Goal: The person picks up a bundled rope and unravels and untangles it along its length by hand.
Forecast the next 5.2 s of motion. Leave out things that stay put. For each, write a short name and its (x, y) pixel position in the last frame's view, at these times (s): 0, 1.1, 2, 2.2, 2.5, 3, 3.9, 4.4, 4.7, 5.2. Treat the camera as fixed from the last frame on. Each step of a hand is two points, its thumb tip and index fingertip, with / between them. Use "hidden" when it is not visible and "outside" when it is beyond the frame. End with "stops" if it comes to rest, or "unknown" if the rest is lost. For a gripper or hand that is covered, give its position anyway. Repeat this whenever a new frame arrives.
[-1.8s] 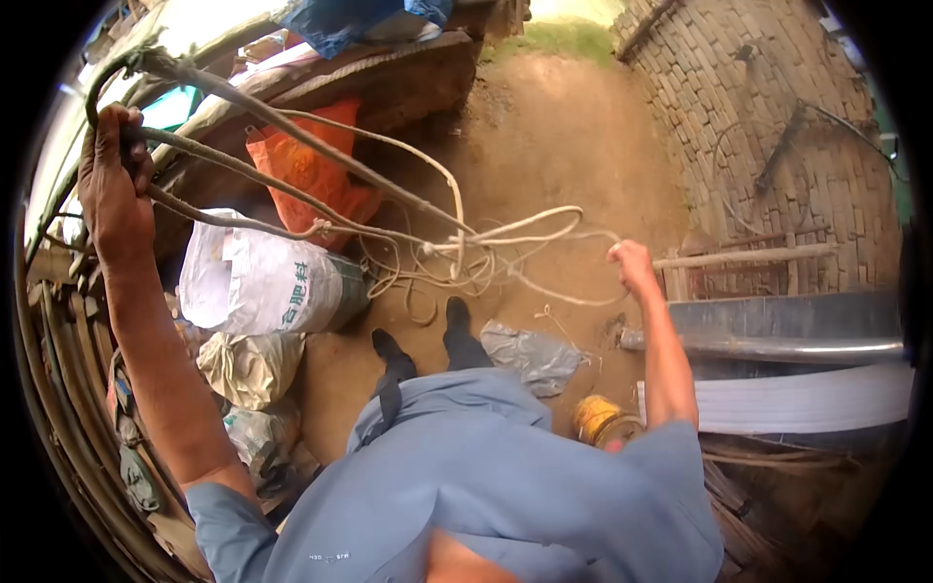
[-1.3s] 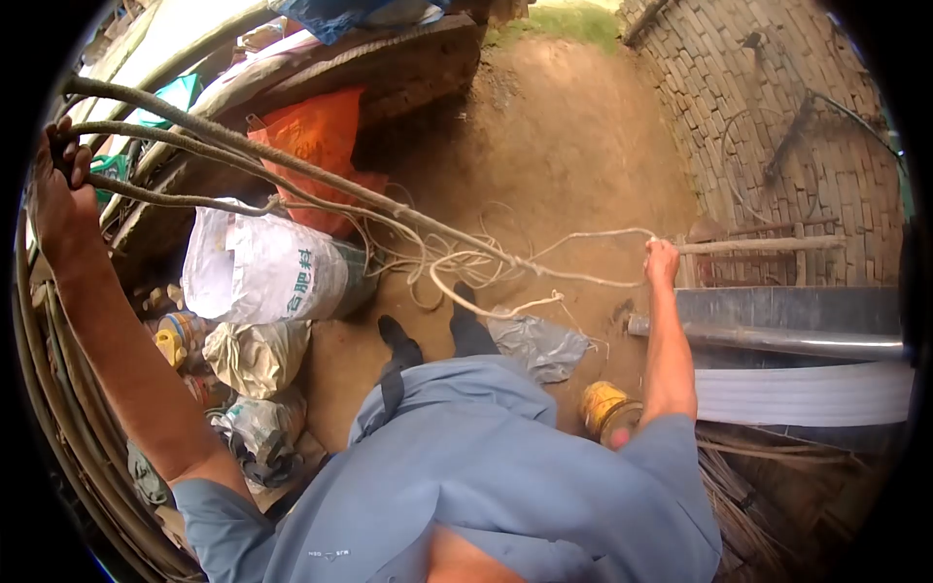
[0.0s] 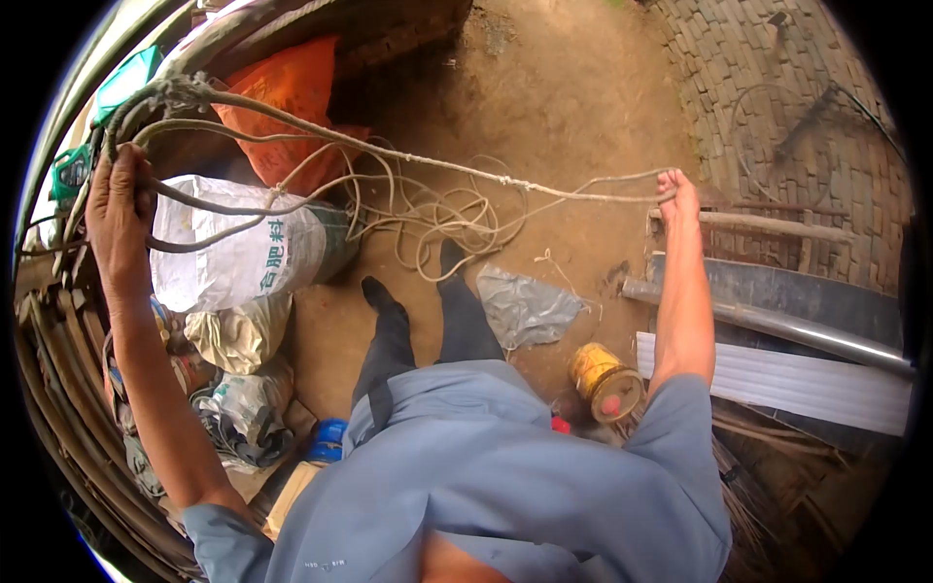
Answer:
long beige rope: (415, 204) (433, 203) (456, 167) (461, 163) (443, 164) (313, 270) (399, 369) (404, 385) (388, 385) (414, 324)
left hand: (125, 152)/(140, 150) (347, 279)/(345, 269) (420, 265)/(421, 246) (406, 263)/(412, 247) (351, 280)/(354, 264) (95, 392)/(101, 369) (140, 334)/(132, 306) (219, 335)/(222, 316) (88, 384)/(87, 355) (214, 308)/(202, 282)
right hand: (676, 167)/(670, 168) (465, 226)/(472, 225) (443, 234)/(434, 225) (453, 230)/(444, 206) (425, 229)/(418, 211) (472, 213)/(489, 216) (758, 227)/(735, 241) (675, 306)/(685, 293) (539, 259)/(572, 262) (556, 299)/(555, 321)

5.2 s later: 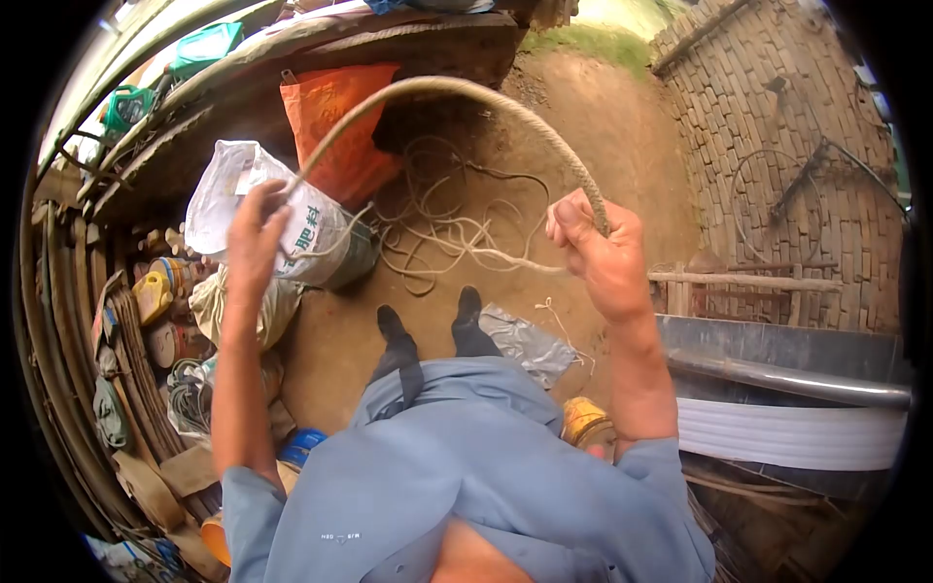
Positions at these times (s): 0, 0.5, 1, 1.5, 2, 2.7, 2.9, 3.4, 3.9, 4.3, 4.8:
long beige rope: (452, 233) (401, 221) (424, 210) (438, 216) (432, 197) (455, 222) (440, 230) (431, 222) (421, 223) (425, 216) (410, 224)
left hand: (277, 210)/(275, 187) (484, 293)/(481, 267) (220, 95)/(305, 101) (347, 151)/(380, 102) (466, 208)/(475, 220) (433, 151)/(454, 126) (435, 155)/(460, 151) (276, 63)/(336, 48) (291, 94)/(338, 89) (390, 191)/(398, 137) (217, 141)/(258, 104)
right hand: (558, 205)/(557, 234) (404, 173)/(409, 197) (448, 230)/(430, 255) (554, 167)/(514, 215) (472, 139)/(437, 164) (502, 167)/(488, 207) (470, 192)/(467, 216) (496, 227)/(497, 243) (462, 228)/(471, 236) (444, 220)/(458, 213) (453, 210)/(465, 215)

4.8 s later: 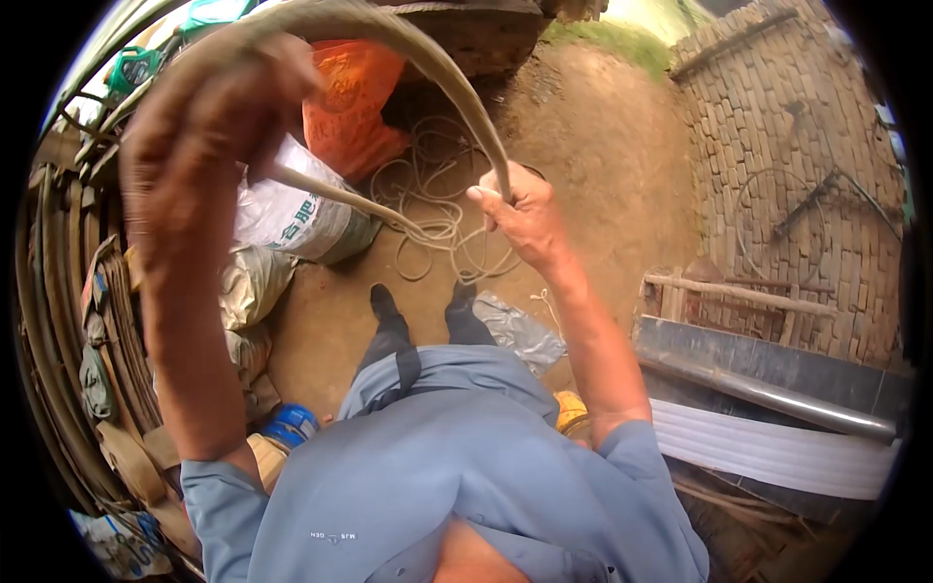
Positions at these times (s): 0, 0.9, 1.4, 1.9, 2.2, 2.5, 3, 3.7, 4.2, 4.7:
long beige rope: (437, 211) (430, 212) (425, 204) (496, 185) (455, 183) (440, 204) (409, 166) (473, 170) (481, 137) (536, 152)
right hand: (475, 198)/(486, 204) (739, 91)/(713, 129) unknown

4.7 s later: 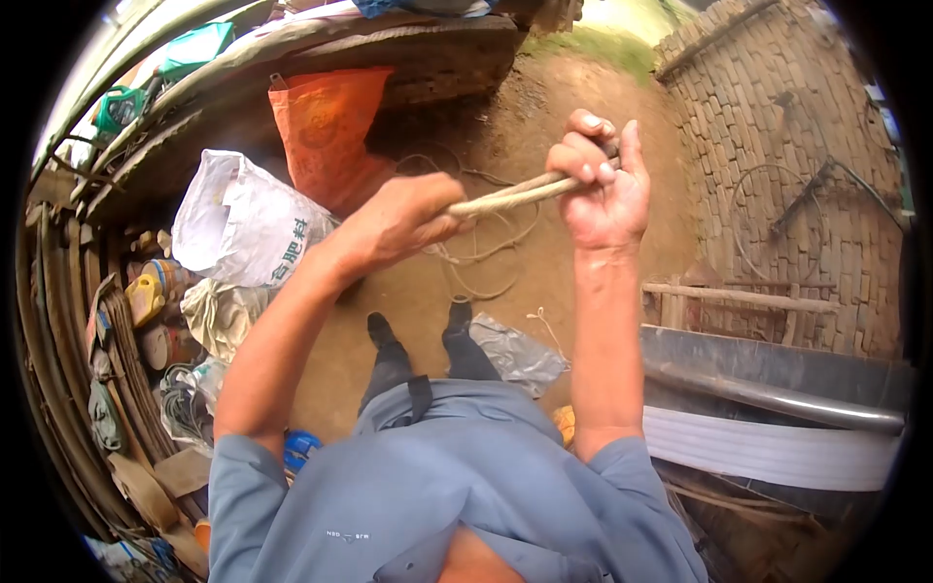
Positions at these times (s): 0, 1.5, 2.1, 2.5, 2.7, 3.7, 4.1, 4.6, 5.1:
long beige rope: (488, 207) (485, 213) (465, 202) (508, 218) (510, 220) (476, 230) (496, 218) (475, 209) (474, 222)
left hand: (462, 225)/(451, 217) (512, 257)/(512, 245) (479, 228)/(486, 213) (502, 248)/(490, 233) (514, 266)/(501, 254) (502, 266)/(496, 251) (445, 215)/(439, 203) (405, 188)/(407, 181) (321, 149)/(322, 123)
right hand: (635, 122)/(607, 129) (616, 198)/(598, 214) (630, 159)/(600, 173) (629, 164)/(617, 191) (637, 173)/(624, 201) (620, 206)/(603, 229) (632, 192)/(612, 214) (648, 182)/(625, 202) (785, 171)/(759, 194)

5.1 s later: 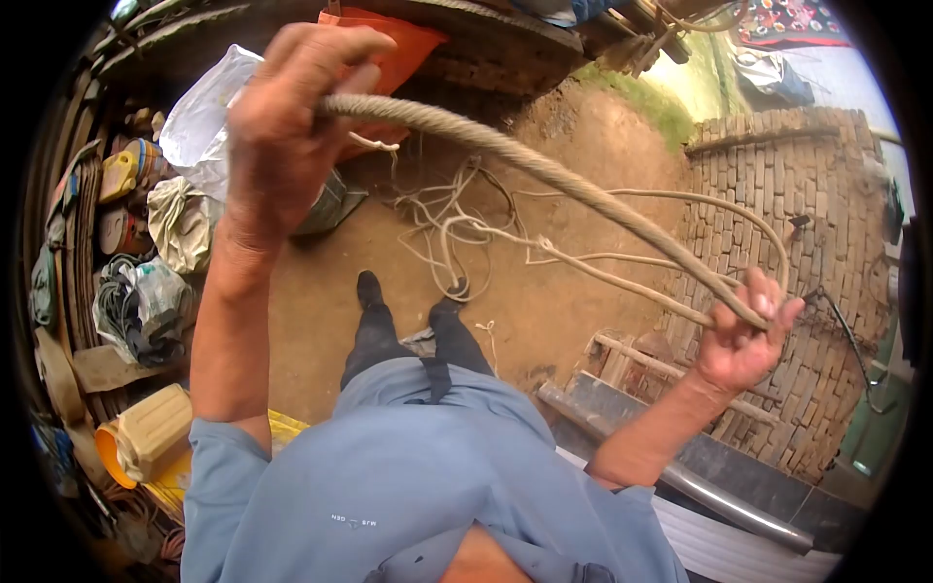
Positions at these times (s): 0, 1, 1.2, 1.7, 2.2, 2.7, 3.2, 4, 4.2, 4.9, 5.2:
long beige rope: (503, 233) (534, 265) (536, 260) (522, 269) (513, 254) (475, 220) (449, 201) (429, 208) (433, 208) (455, 219) (430, 202)
left hand: (367, 81)/(384, 52) (417, 160)/(424, 134) (501, 255)/(518, 225) (471, 303)/(489, 273) (367, 257)/(383, 228) (362, 274)/(368, 251) (313, 349)/(318, 325) (303, 359)/(299, 346) (303, 356)/(300, 340) (237, 370)/(229, 353) (272, 321)/(260, 289)
right hand: (800, 301)/(769, 311) (874, 354)/(853, 357) (887, 361)/(870, 365) (874, 360)/(854, 368) (852, 285)/(836, 280) (708, 189)/(694, 187) (545, 204)/(537, 215) (406, 231)/(411, 227) (400, 237)/(406, 233) (392, 243)/(394, 247) (383, 229)/(382, 234)

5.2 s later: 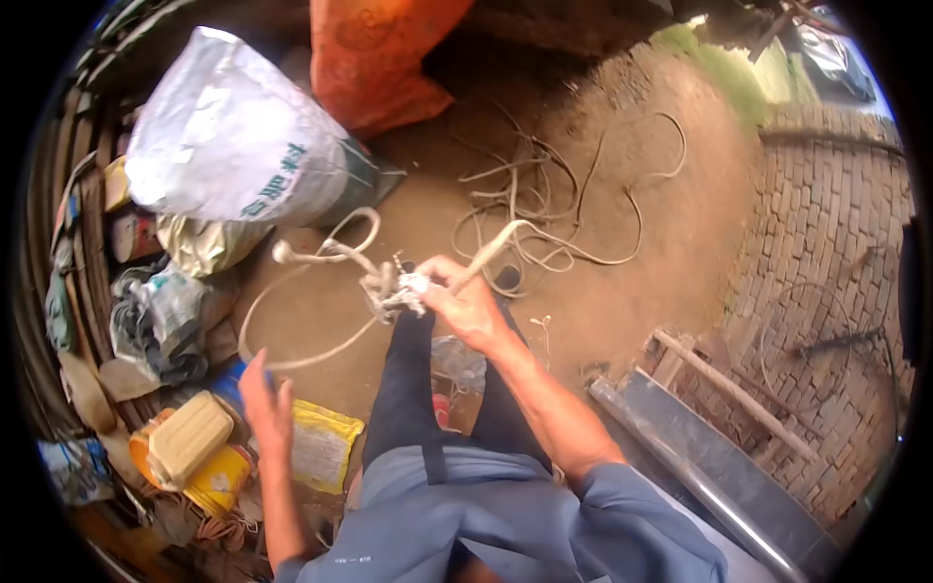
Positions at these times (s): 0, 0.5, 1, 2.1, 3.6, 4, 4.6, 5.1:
long beige rope: (488, 240) (579, 290) (575, 310) (507, 440) (478, 484) (526, 404) (578, 427) outside
left hand: (284, 389)/(264, 355) (449, 399)/(435, 350) (451, 354)/(452, 330) (355, 415)/(368, 385) (422, 310)/(441, 307) (411, 314)/(417, 304) (365, 572)/(360, 555) unknown
right hand: (417, 286)/(416, 289) (499, 373)/(487, 369) (528, 431)/(518, 416) (493, 484)/(478, 462) unknown

